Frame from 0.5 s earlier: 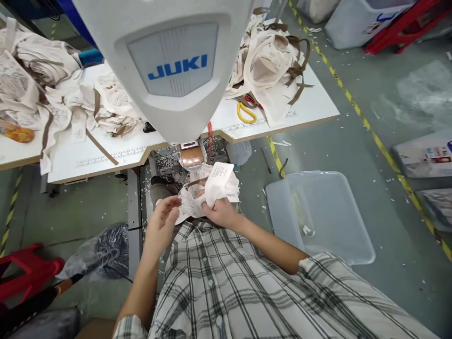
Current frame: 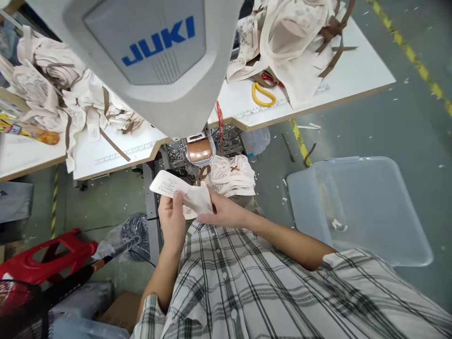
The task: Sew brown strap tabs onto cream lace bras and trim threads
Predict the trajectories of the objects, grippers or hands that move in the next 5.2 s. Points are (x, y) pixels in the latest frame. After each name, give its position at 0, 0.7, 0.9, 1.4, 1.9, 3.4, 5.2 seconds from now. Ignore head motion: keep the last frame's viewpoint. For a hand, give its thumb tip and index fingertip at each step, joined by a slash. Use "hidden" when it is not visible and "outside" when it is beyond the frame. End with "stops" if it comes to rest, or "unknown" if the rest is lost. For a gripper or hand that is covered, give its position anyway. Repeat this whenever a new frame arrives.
cream lace bra with brown straps: (194, 196) (189, 198) (203, 200) (206, 196) (187, 188) (186, 161) (184, 163)
left hand: (178, 190)/(180, 184) (165, 198)/(170, 183) (213, 218)/(221, 209) (204, 218)/(212, 195) (193, 228)/(181, 176) (198, 174)/(195, 153) (202, 174)/(193, 150)
right hand: (195, 217)/(191, 192) (204, 184)/(204, 184) (210, 184)/(208, 189) (221, 178)/(219, 183) (208, 167)/(218, 186) outside unknown

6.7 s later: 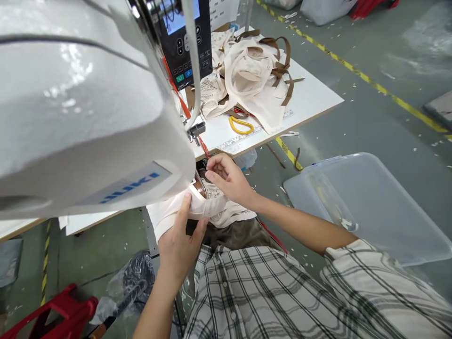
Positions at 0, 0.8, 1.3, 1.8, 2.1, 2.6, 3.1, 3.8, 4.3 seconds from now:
cream lace bra with brown straps: (182, 205) (188, 204) (211, 223) (232, 247) (231, 246) (221, 251) (220, 237) (224, 206) (215, 212)
left hand: (200, 217)/(187, 196) (196, 215)/(173, 194) (235, 248)/(202, 218) (211, 251)/(210, 225) (225, 250)/(229, 248) (221, 261)/(228, 272) (222, 237)/(206, 219) (179, 228)/(179, 218) (155, 229)/(154, 230)
right hand: (206, 172)/(209, 168) (205, 194)/(208, 186) (214, 211)/(212, 209) (232, 237)/(232, 239) (236, 245)/(237, 249) (233, 253)/(233, 258) (236, 230)/(231, 224) (292, 180)/(300, 183) (277, 195)/(283, 196)

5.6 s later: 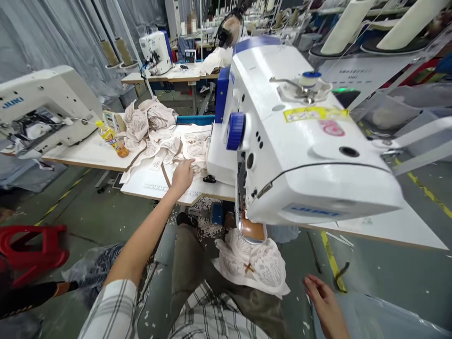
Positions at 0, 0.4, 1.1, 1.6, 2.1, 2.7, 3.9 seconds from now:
cream lace bra with brown straps: (192, 151) (192, 146) (226, 246) (259, 270) (266, 265) (272, 261) (263, 259)
left hand: (192, 171)/(194, 162) (186, 136)/(188, 136) (235, 318)/(261, 311) (263, 295)/(274, 270) (265, 270)/(269, 265) (271, 278)/(268, 281) (260, 269)/(259, 278)

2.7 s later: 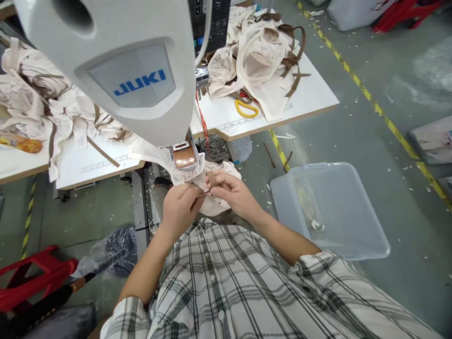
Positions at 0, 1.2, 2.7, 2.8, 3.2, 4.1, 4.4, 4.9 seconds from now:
cream lace bra with brown straps: (199, 181) (192, 183) (197, 186) (198, 186) (195, 183) (185, 187) (187, 188) (219, 231)
left hand: (202, 194)/(201, 198) (189, 193)/(187, 200) (198, 198)/(200, 200) (196, 196)/(198, 199) (197, 194)/(195, 204) (130, 146)/(129, 143) (141, 148)/(141, 146) (137, 196)/(142, 198)
right hand: (211, 194)/(205, 188) (207, 215)/(202, 214) (212, 177)/(212, 182) (220, 169)/(221, 176) (200, 194)/(202, 197) (194, 207)/(199, 213) (202, 214)/(208, 219) (281, 215)/(283, 218)

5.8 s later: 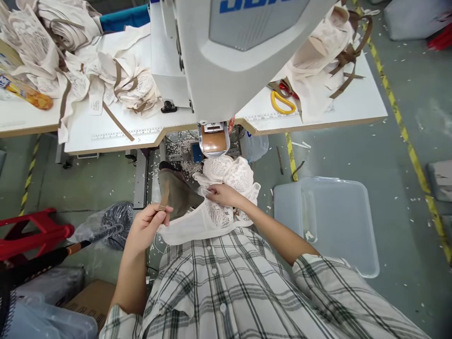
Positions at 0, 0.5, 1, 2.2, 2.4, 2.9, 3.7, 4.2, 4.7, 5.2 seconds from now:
cream lace bra with brown straps: (212, 218) (218, 206) (219, 207) (227, 225) (227, 214) (280, 193) (325, 65) (325, 30) stops
cream lace bra with brown straps: hidden hidden hidden hidden hidden hidden (58, 26) outside outside outside
left hand: (163, 210)/(169, 212) (207, 197)/(209, 191) (215, 197)/(220, 197) (252, 252)/(258, 255) (230, 236)/(238, 239) (168, 151)/(171, 148) (31, 8)/(51, 24) unknown
right hand: (205, 194)/(210, 194) (213, 194)/(212, 197) (221, 191)/(218, 185) (214, 215)/(203, 220) (219, 201)/(213, 203) (281, 218)/(282, 219) (304, 60)/(300, 63) (211, 188)/(211, 194) (203, 192)/(203, 195) (116, 204)/(120, 151)

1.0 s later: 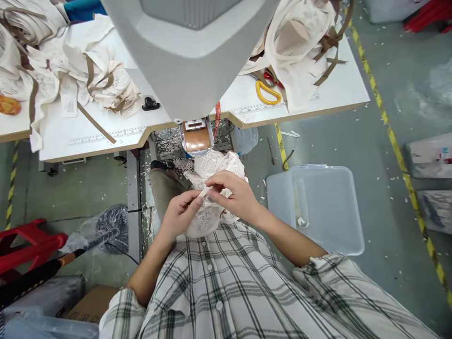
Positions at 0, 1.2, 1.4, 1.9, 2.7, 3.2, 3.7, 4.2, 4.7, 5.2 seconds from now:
cream lace bra with brown straps: (206, 209) (217, 226) (217, 214) (267, 190) (305, 52) (303, 14) stops
cream lace bra with brown straps: hidden hidden hidden hidden outside outside hidden outside (110, 194) (162, 196)
left hand: (202, 199)/(208, 197) (241, 253)/(248, 255) (219, 239)/(226, 241) (149, 154)/(153, 150) outside unknown
right hand: (208, 192)/(204, 185) (206, 214)/(196, 220) (210, 200)/(204, 202) (268, 216)/(271, 216) (283, 48)/(280, 51) (196, 190)/(198, 195) (189, 195)/(190, 197) (88, 220)/(89, 160) (182, 182)/(182, 178) (226, 190)/(234, 187)

